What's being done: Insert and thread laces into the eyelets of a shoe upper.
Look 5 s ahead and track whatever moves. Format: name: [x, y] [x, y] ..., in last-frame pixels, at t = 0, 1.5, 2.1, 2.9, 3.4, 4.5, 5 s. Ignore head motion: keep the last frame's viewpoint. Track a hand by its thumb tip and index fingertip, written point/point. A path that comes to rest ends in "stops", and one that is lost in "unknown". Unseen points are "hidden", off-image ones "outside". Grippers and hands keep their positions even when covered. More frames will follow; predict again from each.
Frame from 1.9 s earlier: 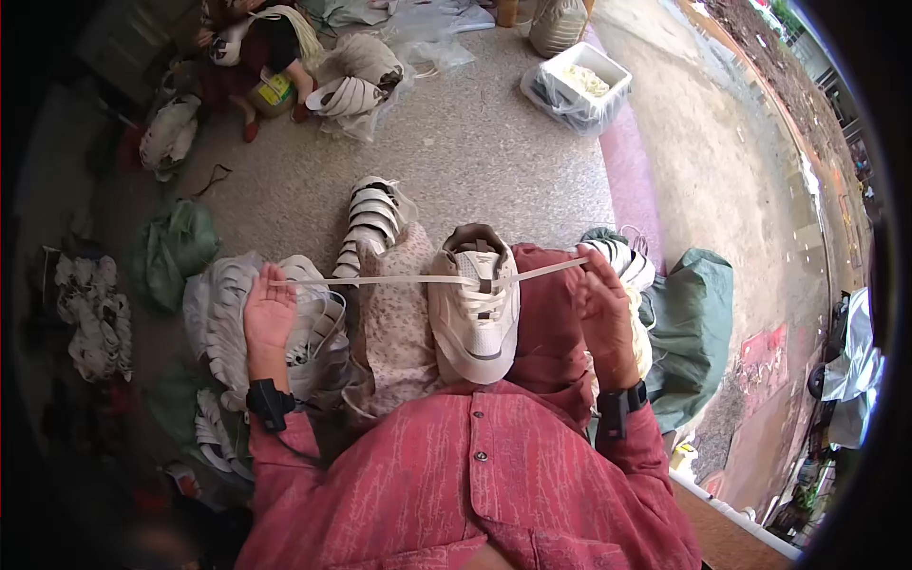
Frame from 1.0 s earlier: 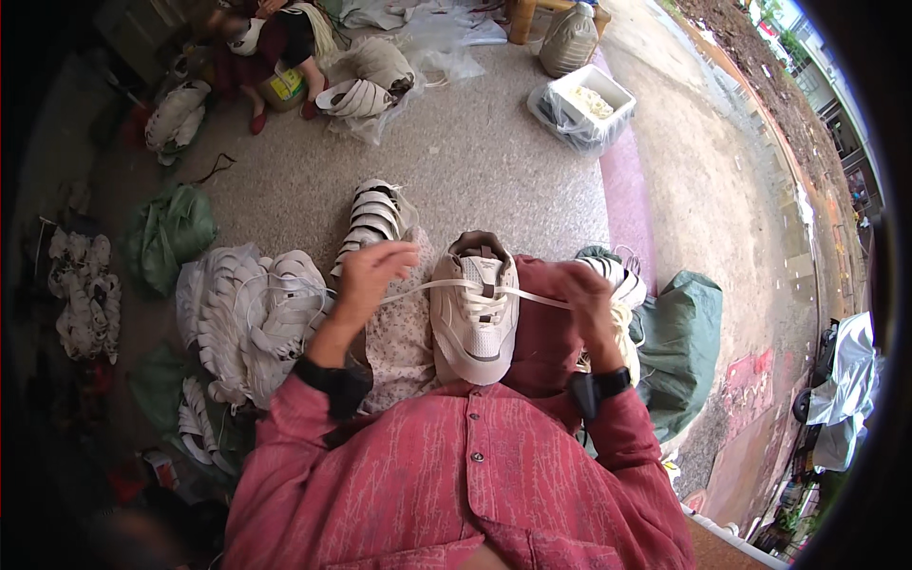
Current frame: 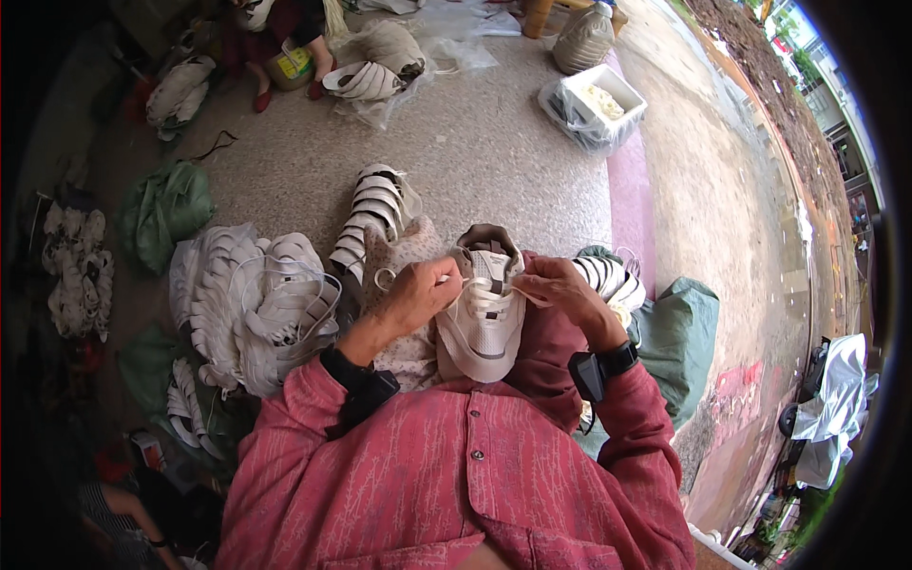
flat white shoelace: [487, 292] [478, 293] [466, 303] [467, 293] [487, 287] [483, 292] [470, 274]
left hand: [459, 277]/[453, 289] [439, 287]/[444, 279] [435, 289]/[434, 281] [440, 297]/[437, 293] [447, 292]/[450, 286] [489, 286]/[491, 279] [364, 154]/[356, 160]
right hand: [518, 275]/[520, 283] [511, 289]/[507, 275] [451, 287]/[451, 282] [487, 227]/[484, 231] [639, 193]/[644, 186] [491, 296]/[503, 267] [490, 275]/[496, 264]

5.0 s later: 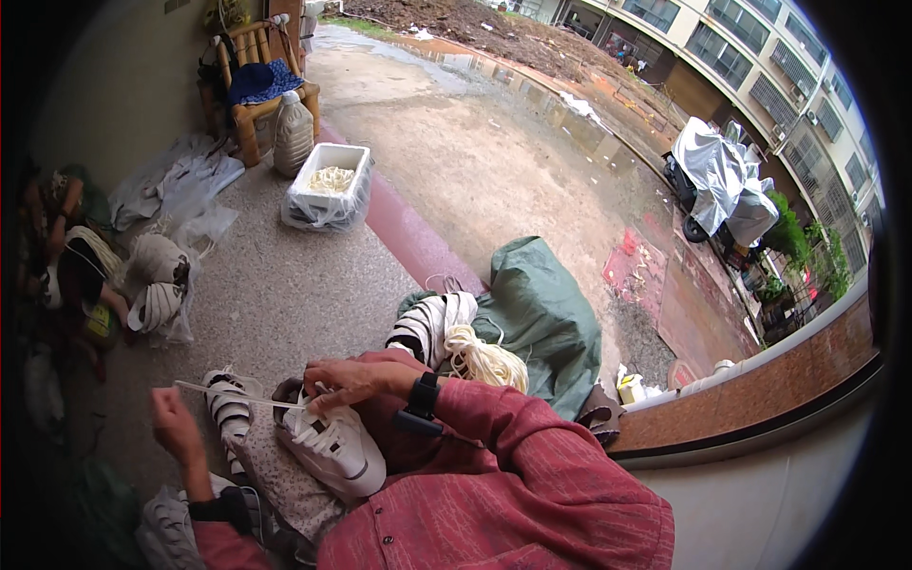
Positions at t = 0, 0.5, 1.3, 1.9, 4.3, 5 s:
flat white shoelace: [306, 420] [312, 425] [320, 431] [326, 432] [330, 429] [321, 432]
left hand: [176, 390]/[176, 398] [290, 423]/[278, 427] [288, 420]/[293, 427] [303, 415]/[295, 407] [291, 393]/[298, 389] [307, 401]/[302, 399]
right hand: [314, 413]/[316, 398] [317, 418]/[317, 404] [299, 369]/[299, 377] [321, 384]/[326, 380] [326, 383]/[329, 390] [313, 340]/[314, 359]

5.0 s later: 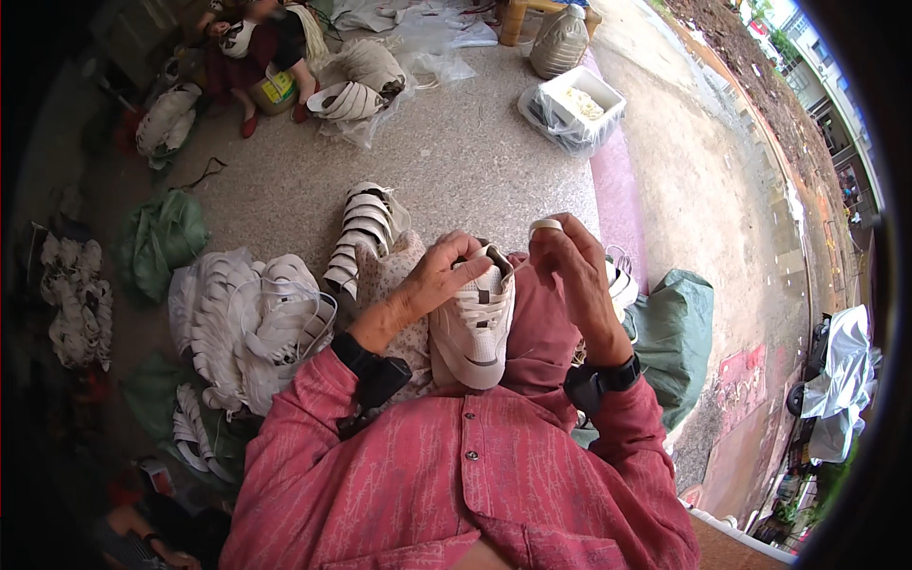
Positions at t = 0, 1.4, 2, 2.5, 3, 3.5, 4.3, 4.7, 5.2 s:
left hand: [485, 267]/[478, 262] [355, 271]/[363, 267] [289, 262]/[306, 256] [286, 260]/[297, 265] [423, 283]/[420, 287] [447, 277]/[437, 280] [459, 288]/[455, 275] [467, 288]/[461, 277] [450, 274]/[441, 266]
right hand: [557, 223]/[540, 238] [609, 232]/[593, 232] [611, 249]/[597, 247] [519, 289]/[514, 299] [518, 277]/[516, 265] [466, 279]/[460, 273] [463, 280]/[457, 273] [512, 235]/[515, 239] [507, 251]/[510, 251]

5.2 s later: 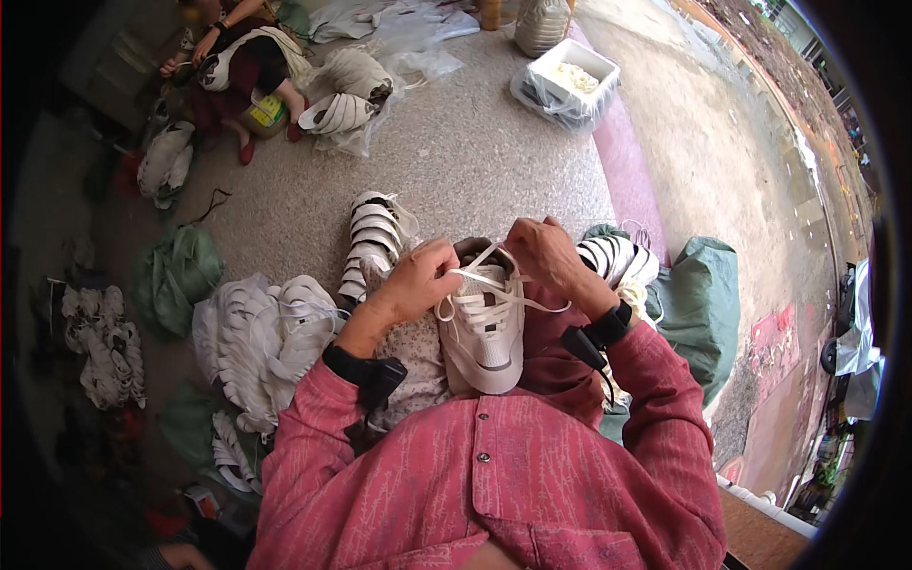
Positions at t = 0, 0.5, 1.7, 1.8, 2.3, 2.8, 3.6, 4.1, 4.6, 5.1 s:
left hand: [454, 280]/[444, 273] [446, 292]/[443, 299] [498, 287]/[499, 284] [490, 283]/[487, 283] [429, 287]/[443, 244] [463, 268]/[466, 279] [488, 290]/[482, 282] [502, 275]/[506, 268] [505, 279]/[503, 274] [502, 245]/[497, 263]
right hand: [511, 247]/[514, 246] [538, 247]/[541, 247] [513, 273]/[513, 278] [512, 260]/[513, 275] [523, 257]/[517, 264] [532, 293]/[522, 285] [528, 273]/[528, 260] [528, 284]/[521, 270] [525, 285]/[527, 272] [526, 286]/[529, 266]

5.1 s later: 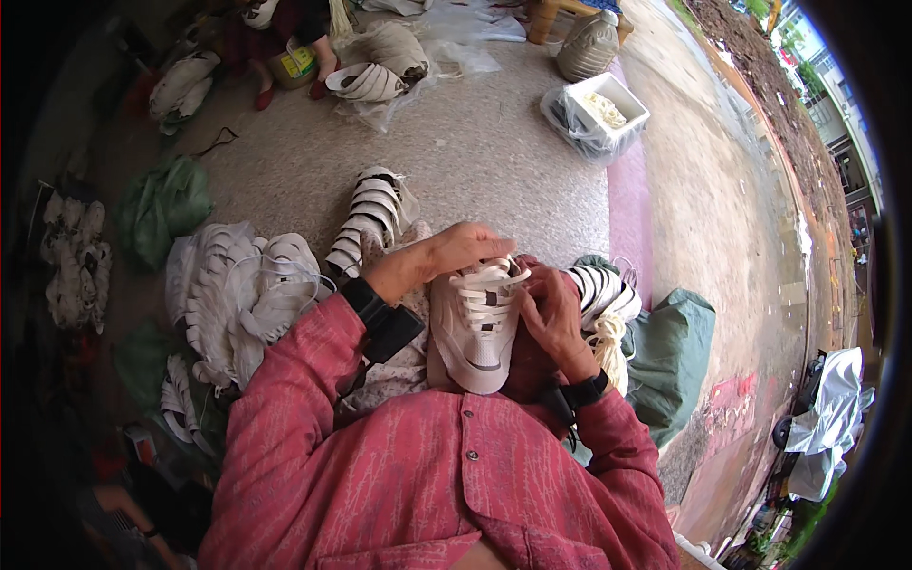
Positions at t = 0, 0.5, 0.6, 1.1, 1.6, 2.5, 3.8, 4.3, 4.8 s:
white laced shoe upper: [475, 319] [475, 318] [474, 316] [478, 321] [479, 316] [539, 355] [550, 378] [473, 326] [470, 351]
flat white shoelace: [486, 292] [489, 294] [489, 294] [488, 302] [479, 289] [565, 323] [582, 346] [479, 314] hidden
stack of unlaced white shoe uppers: hidden hidden hidden hidden hidden [463, 336] [461, 342] [324, 260] [464, 327]
left hand: [512, 250]/[501, 266] [470, 286]/[467, 270] [474, 281]/[467, 269] [499, 309]/[498, 291] [489, 350]/[517, 312] [493, 280]/[481, 259] [474, 309]/[490, 275] [260, 182]/[276, 168] [469, 256]/[478, 253]
right hand: [523, 295]/[530, 276] [521, 295]/[526, 284] [521, 300]/[527, 292] [534, 288]/[528, 269] [484, 271]/[473, 262] [593, 342]/[587, 298] [581, 362]/[589, 328] [507, 277]/[512, 251] [541, 276]/[529, 265]

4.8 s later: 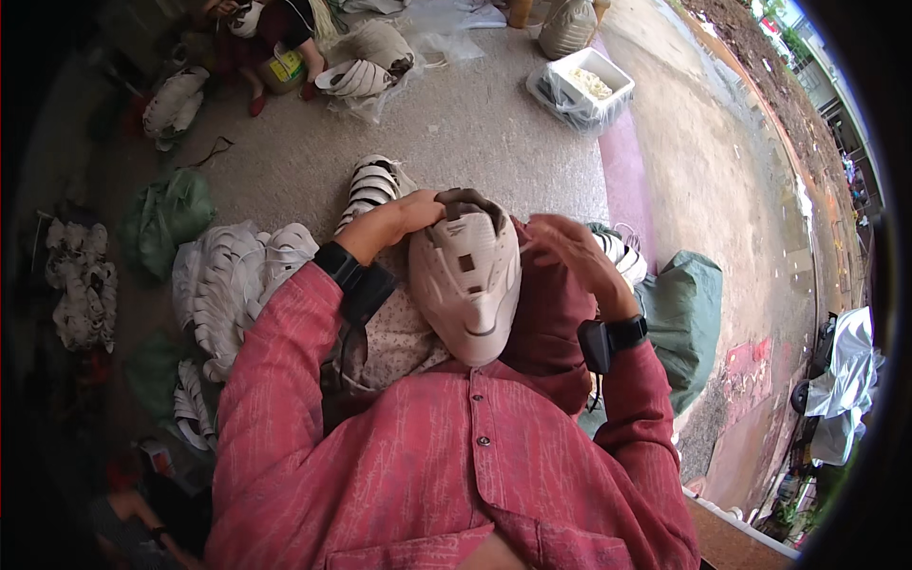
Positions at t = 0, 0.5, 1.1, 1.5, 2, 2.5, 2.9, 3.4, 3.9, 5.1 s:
white laced shoe upper: [477, 315] [476, 340] hidden hidden hidden hidden hidden hidden hidden hidden
stack of unlaced white shoe uppers: [466, 275] [480, 280] [469, 310] [472, 313] [490, 317] [491, 310] [546, 326] stops
bundle of cream shoelaces: [621, 320] [621, 320] [621, 320] [621, 320] [621, 320] [621, 320] [621, 320] [603, 346] [611, 343] [573, 376]
left hand: [466, 216]/[476, 215] [481, 205]/[477, 201] [483, 247]/[469, 211] [491, 273]/[462, 215] [490, 263]/[484, 222] [482, 251]/[482, 246] [395, 430]/[469, 353] unknown
right hand: [539, 227]/[527, 222] [487, 187]/[469, 201] [497, 197]/[483, 202] [500, 228]/[501, 213] [532, 217]/[507, 221] [494, 205]/[496, 206] [611, 275]/[612, 274] [599, 313]/[621, 311] [626, 322]/[635, 312] [529, 356]/[531, 325]

